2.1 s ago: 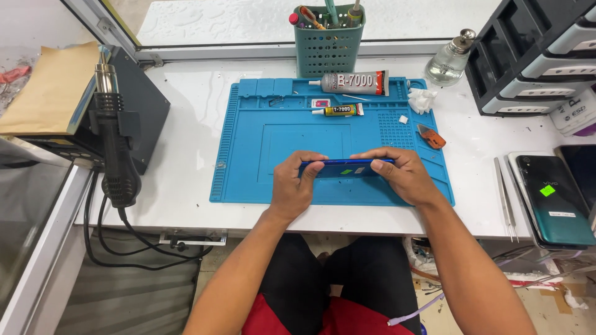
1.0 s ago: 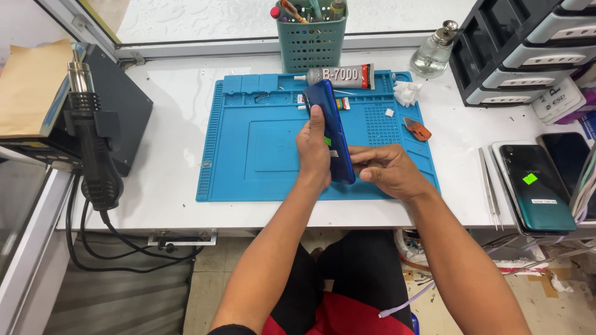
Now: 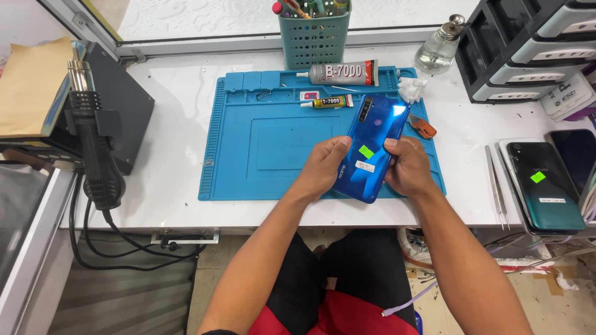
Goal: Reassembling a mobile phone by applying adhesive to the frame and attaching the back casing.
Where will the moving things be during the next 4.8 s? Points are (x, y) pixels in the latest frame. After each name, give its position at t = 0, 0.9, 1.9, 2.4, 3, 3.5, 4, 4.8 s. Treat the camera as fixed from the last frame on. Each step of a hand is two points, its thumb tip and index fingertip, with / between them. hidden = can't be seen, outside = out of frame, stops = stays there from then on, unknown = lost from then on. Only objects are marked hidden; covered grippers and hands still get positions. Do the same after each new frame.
blue smartphone: (371, 148) (361, 156) (342, 132) (343, 132) (338, 128) (336, 121) (327, 129) (331, 135)
left hand: (359, 127)/(355, 165) (365, 149)/(360, 136) (357, 118)/(326, 112) (365, 120)/(322, 110) (344, 117)/(334, 123) (339, 113)/(333, 119) (324, 96)/(325, 115) (328, 88)/(320, 102)
right hand: (385, 141)/(395, 160) (369, 150)/(371, 169) (361, 165)/(363, 152) (360, 165)/(367, 152) (359, 158)/(360, 149) (358, 167)/(360, 162) (355, 173)/(357, 168) (363, 171)/(369, 167)

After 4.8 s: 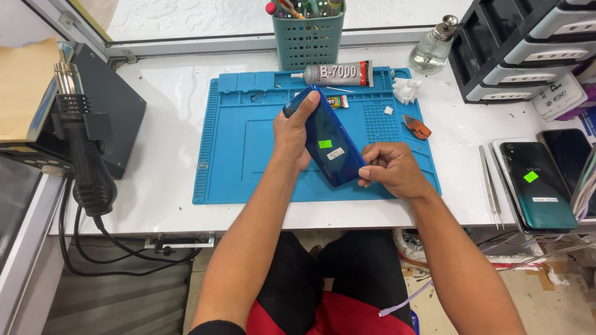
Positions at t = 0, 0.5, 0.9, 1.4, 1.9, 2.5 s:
blue smartphone: (326, 138) (326, 138) (326, 137) (337, 117) (336, 118) (329, 132)
left hand: (322, 91)/(314, 104) (326, 97)/(313, 109) (328, 98)/(314, 107) (373, 126)/(319, 107) (362, 134)/(321, 102) (346, 148)/(315, 112)
right hand: (358, 173)/(364, 169) (355, 179)/(363, 180) (353, 180)/(361, 180) (358, 162)/(367, 164) (351, 170)/(359, 170) (397, 137)/(388, 139)

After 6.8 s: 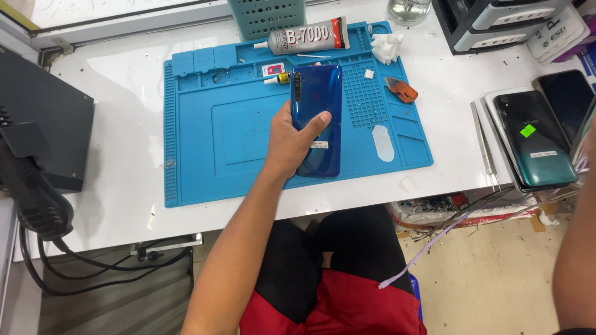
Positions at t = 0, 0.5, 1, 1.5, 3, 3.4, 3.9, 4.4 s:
small thin metal pry blade: hidden (366, 132) (344, 138) (344, 136) (344, 134) (343, 133) hidden hidden
left hand: (328, 111)/(317, 101) (333, 110)/(319, 110) (332, 109)/(319, 105) (333, 108)/(320, 106) (335, 108)/(319, 110) stops
right hand: (589, 72)/(578, 87) (371, 130)/(368, 126) (349, 132)/(346, 129) (346, 132)/(345, 131) (344, 129)/(346, 132) (345, 129)/(345, 132) (343, 131)/(345, 135) (338, 132)/(342, 131)

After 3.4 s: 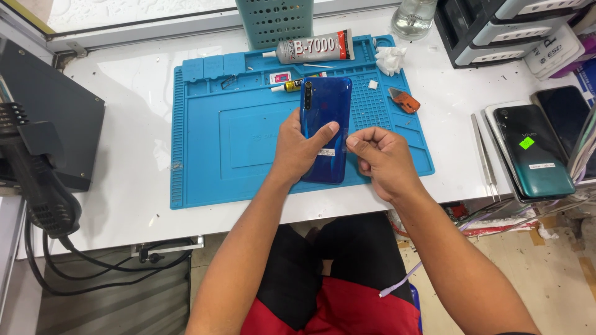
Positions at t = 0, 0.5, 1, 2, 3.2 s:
blue smartphone: (325, 129) (326, 131) (326, 133) (328, 143) (328, 117)
left hand: (340, 118)/(324, 119) (341, 120)/(325, 118) (338, 121)/(326, 121) (343, 134)/(337, 125) (335, 93)/(326, 98)
right hand: (348, 138)/(349, 141) (347, 140)/(349, 144) (342, 141)/(345, 139) (346, 141)/(344, 147) (384, 141)/(398, 122)

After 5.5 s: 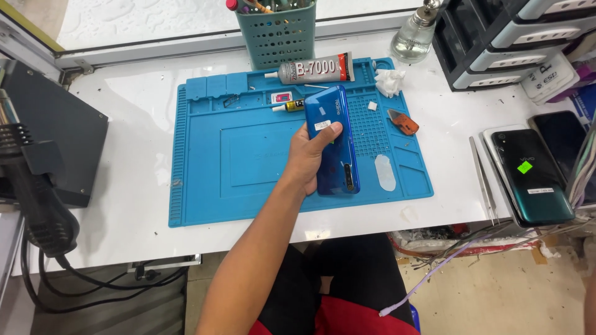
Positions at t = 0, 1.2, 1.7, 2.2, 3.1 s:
left hand: (346, 122)/(335, 124) (352, 128)/(339, 129) stops

